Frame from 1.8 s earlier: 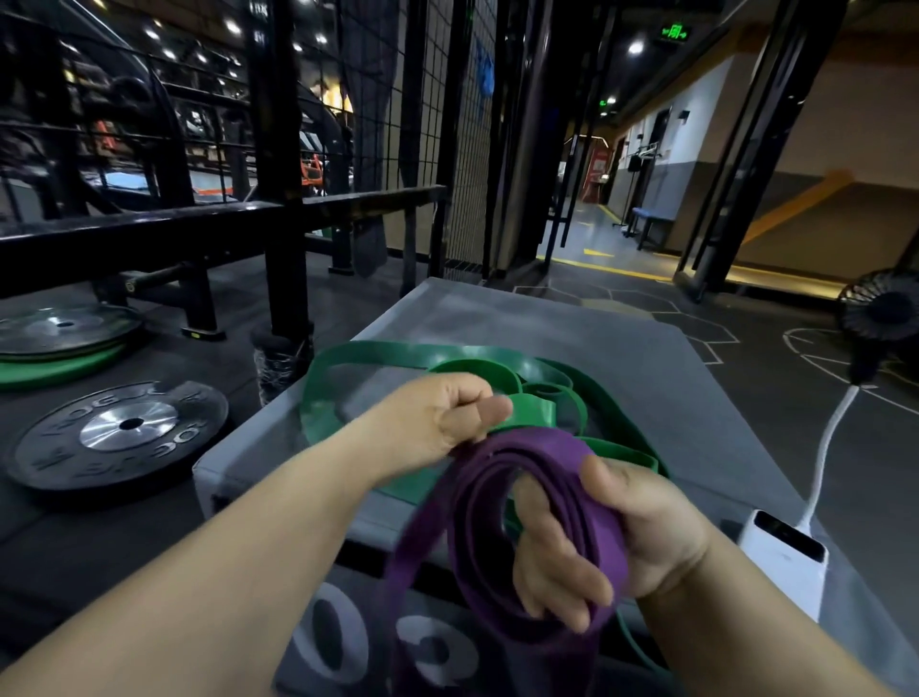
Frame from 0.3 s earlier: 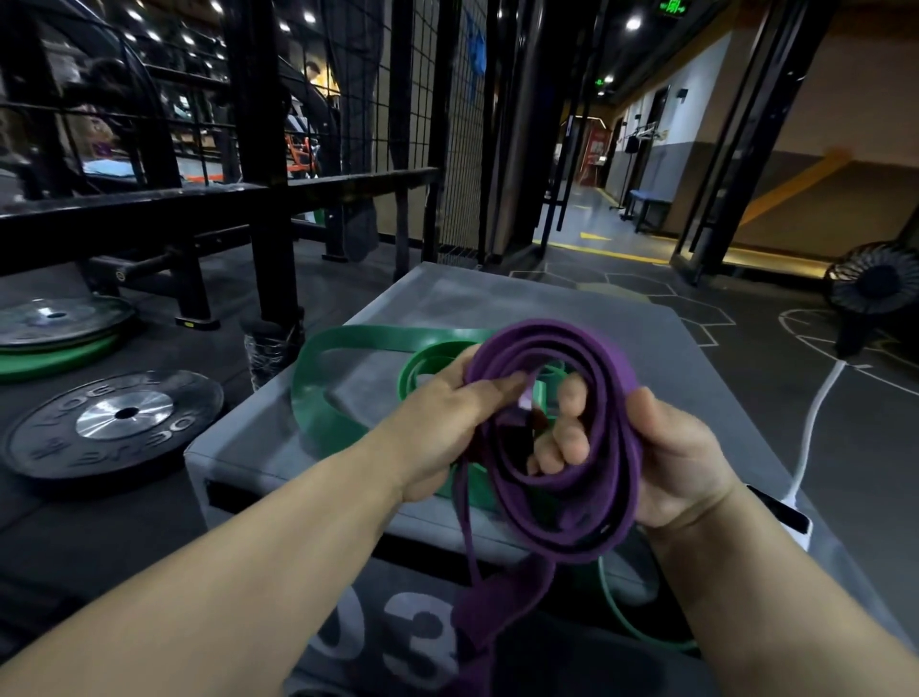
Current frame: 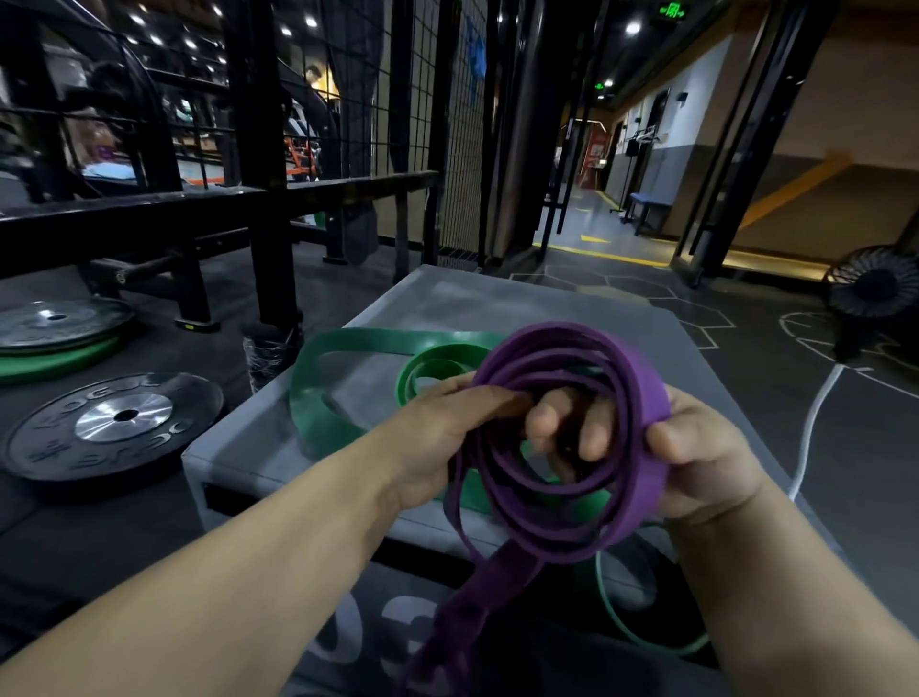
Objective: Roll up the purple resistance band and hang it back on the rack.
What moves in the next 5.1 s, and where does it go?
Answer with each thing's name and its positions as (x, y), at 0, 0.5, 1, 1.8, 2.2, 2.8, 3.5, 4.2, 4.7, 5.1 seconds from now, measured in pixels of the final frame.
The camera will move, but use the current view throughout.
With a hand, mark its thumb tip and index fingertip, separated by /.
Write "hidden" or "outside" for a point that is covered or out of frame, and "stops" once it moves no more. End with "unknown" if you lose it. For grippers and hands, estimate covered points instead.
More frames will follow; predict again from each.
purple resistance band: (553, 467) (628, 419) (633, 392) (642, 385) (644, 392) (595, 437) (535, 460) (584, 427) (537, 446) (522, 453)
left hand: (538, 399)/(532, 424) (570, 530)/(565, 476) (478, 382)/(480, 403) (470, 469)/(466, 440) (516, 498)/(520, 448) (537, 478)/(550, 391) (503, 417)/(507, 356) (556, 497)/(562, 491) (424, 319)/(454, 341) (429, 342)/(473, 380)
right hand: (590, 412)/(534, 420) (655, 294)/(559, 285) (668, 321)/(618, 268) (712, 313)/(666, 277) (714, 296)/(699, 262) (606, 355)/(606, 330) (523, 429)/(508, 385) (627, 305)/(604, 330) (570, 362)/(570, 408) (550, 377)/(556, 435)

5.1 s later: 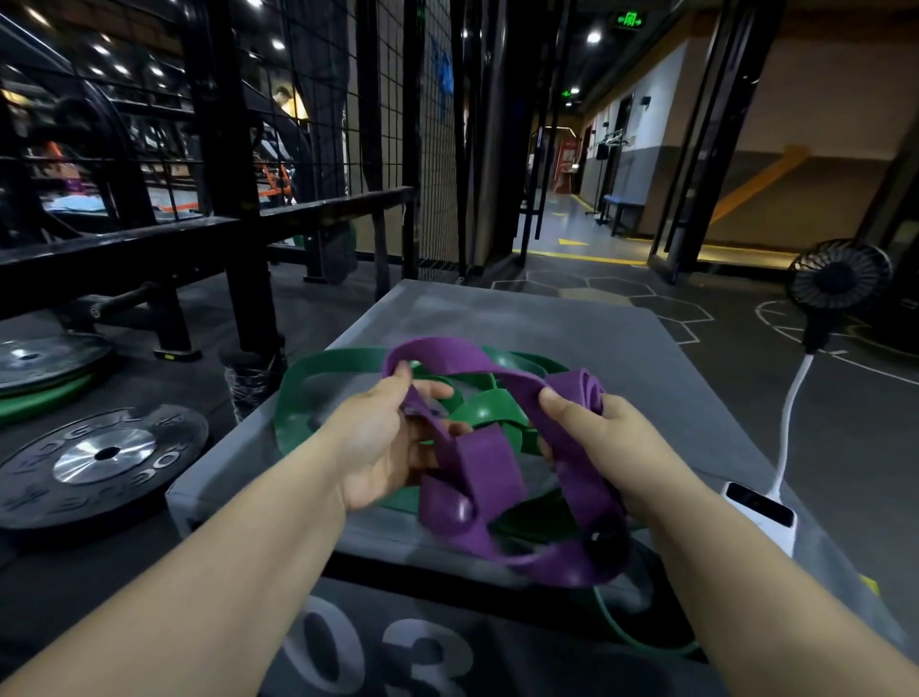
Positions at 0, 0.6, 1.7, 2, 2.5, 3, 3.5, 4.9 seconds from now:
purple resistance band: (510, 467) (533, 457) (523, 492) (536, 487) (562, 518) (528, 519) (530, 487) (508, 470)
left hand: (411, 363)/(457, 397) (459, 382)/(462, 399) (445, 360)/(415, 430) (410, 365)/(407, 414) (514, 432)/(544, 415) (543, 422)/(523, 410) (513, 425)/(502, 373) (501, 348)/(523, 396)
right hand: (532, 389)/(542, 446) (541, 477)/(513, 473) (558, 451)/(509, 492) outside/(869, 677) (565, 401)/(541, 475) (582, 405)/(539, 459) (548, 437)/(540, 423) (512, 377)/(493, 396)

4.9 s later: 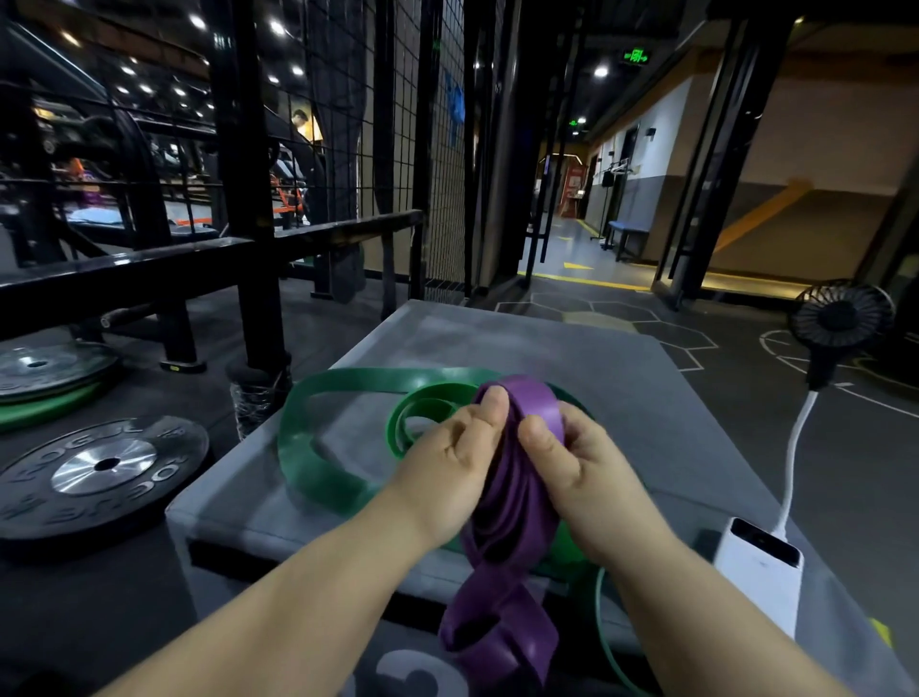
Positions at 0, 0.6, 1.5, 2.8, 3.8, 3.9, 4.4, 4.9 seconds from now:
purple resistance band: (511, 503) (438, 439) (329, 387) (368, 391) (505, 479) (506, 479) (511, 473) (529, 501)
left hand: (507, 380)/(528, 428) (406, 317)/(454, 345) (221, 287)/(246, 306) (268, 298)/(310, 310) (518, 408)/(521, 422) (518, 406)/(527, 421) (511, 418)/(533, 411) (515, 423)/(480, 418)
right hand: (517, 410)/(497, 426) (471, 499)/(471, 475) (532, 518)/(560, 484) (607, 436)/(629, 441) (545, 488)/(556, 448) (554, 464)/(563, 452) (526, 471)/(525, 435) (546, 481)/(534, 412)

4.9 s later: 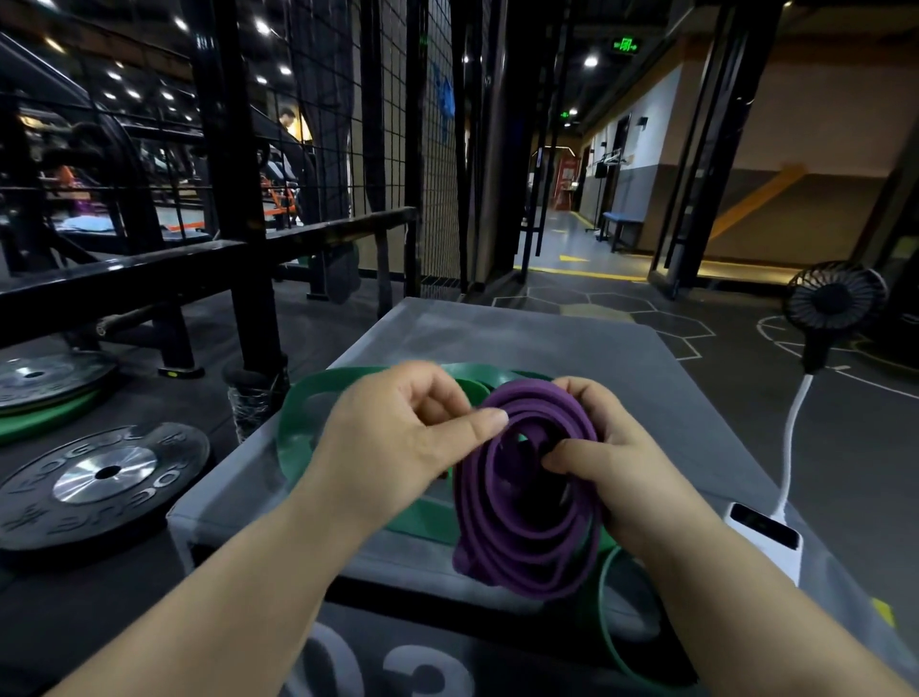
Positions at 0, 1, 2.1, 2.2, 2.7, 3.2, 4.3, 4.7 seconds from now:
purple resistance band: (527, 492) (551, 515) (510, 467) (505, 469) (413, 431) outside hidden hidden
left hand: (511, 415)/(476, 410) (531, 531)/(540, 453) (484, 437)/(495, 417) (482, 441)/(491, 419) (404, 425)/(395, 386) outside unknown
right hand: (544, 471)/(531, 403) (562, 467)/(534, 391) (557, 469)/(513, 411) (548, 450)/(515, 427) (423, 397)/(399, 363) outside unknown

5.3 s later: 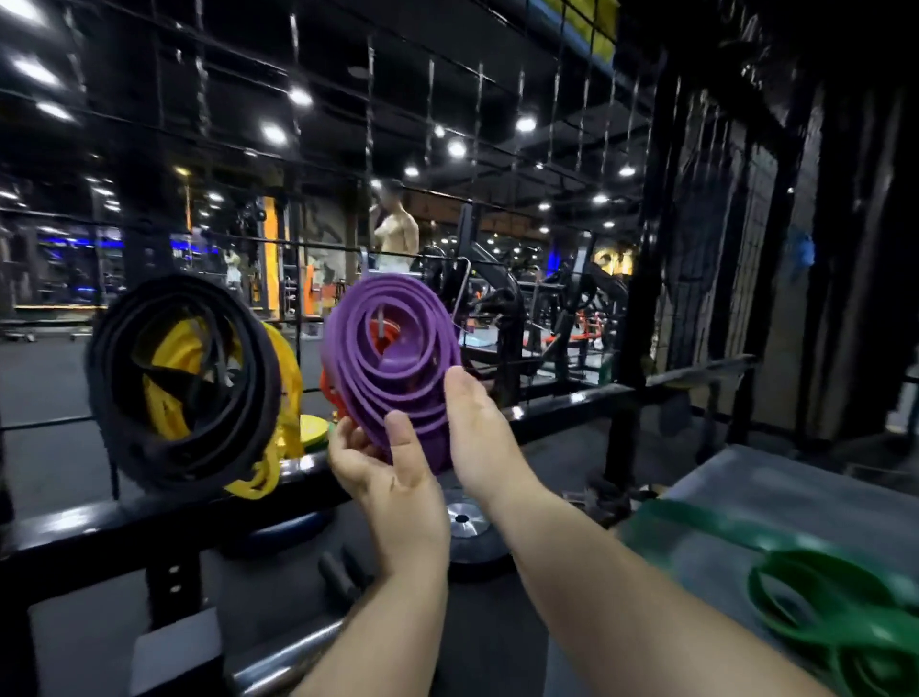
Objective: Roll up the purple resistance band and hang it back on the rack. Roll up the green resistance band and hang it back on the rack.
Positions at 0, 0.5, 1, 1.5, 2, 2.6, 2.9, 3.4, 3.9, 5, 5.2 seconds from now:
purple resistance band: (391, 366) (368, 356) hidden hidden hidden hidden hidden hidden hidden hidden hidden
bright green resistance band: (840, 611) (840, 611) (840, 611) outside outside outside outside outside outside outside outside
left hand: (393, 402)/(346, 415) (645, 508)/(634, 528) (857, 621)/(811, 614) (840, 615)/(846, 611) (855, 606)/(855, 595) outside/(913, 691) outside outside (891, 672)/(891, 668) outside outside
right hand: (450, 366)/(444, 359) (685, 502)/(662, 518) (904, 673)/outside (877, 645)/outside outside outside outside outside outside outside outside

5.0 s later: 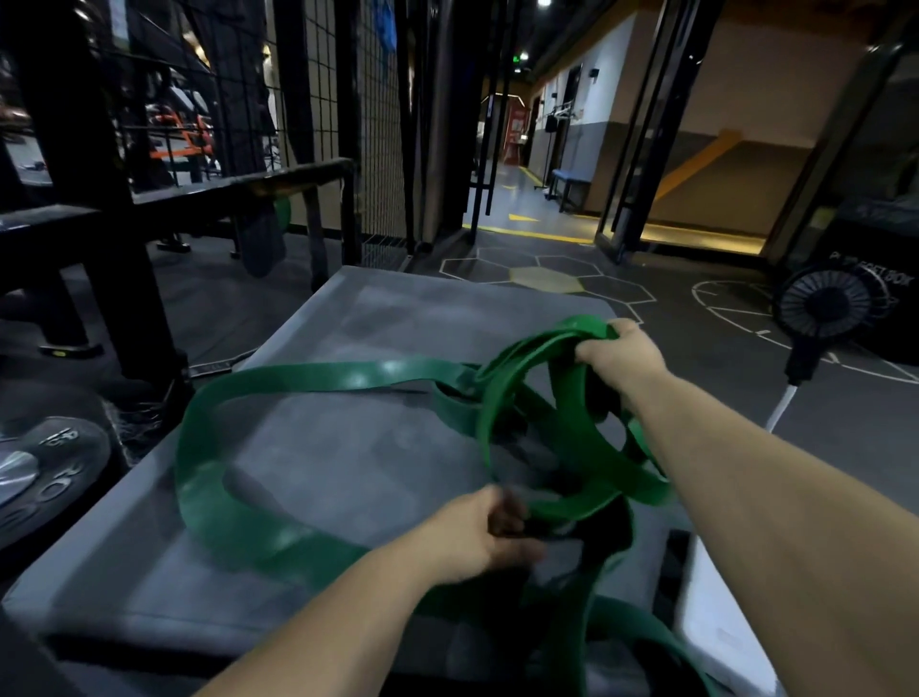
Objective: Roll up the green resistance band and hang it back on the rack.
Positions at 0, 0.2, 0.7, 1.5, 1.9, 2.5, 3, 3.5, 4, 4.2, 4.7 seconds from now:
wide dark green resistance band: (373, 489) (373, 489) (373, 489) (373, 489) (373, 489) (435, 493) (454, 671) hidden outside outside outside
bright green resistance band: (567, 410) (564, 405) (502, 416) (531, 365) (582, 328) (575, 435) stops
left hand: (546, 548)/(525, 512) (546, 530)/(519, 496) (487, 450)/(490, 439) (547, 554)/(512, 519) (600, 571)/(548, 562) (553, 554)/(537, 563) (544, 604)/(516, 540) outside/(681, 591) outside/(705, 672) (623, 627)/(627, 604) outside
right hand: (577, 347)/(598, 325) (578, 364)/(598, 330) (493, 446)/(533, 378) (550, 353)/(569, 318) (591, 352)/(611, 303) (519, 475)/(574, 500) (594, 580)/(573, 497) outside (846, 468)/(686, 482) (818, 535)/(627, 479) (695, 433)/(674, 434)

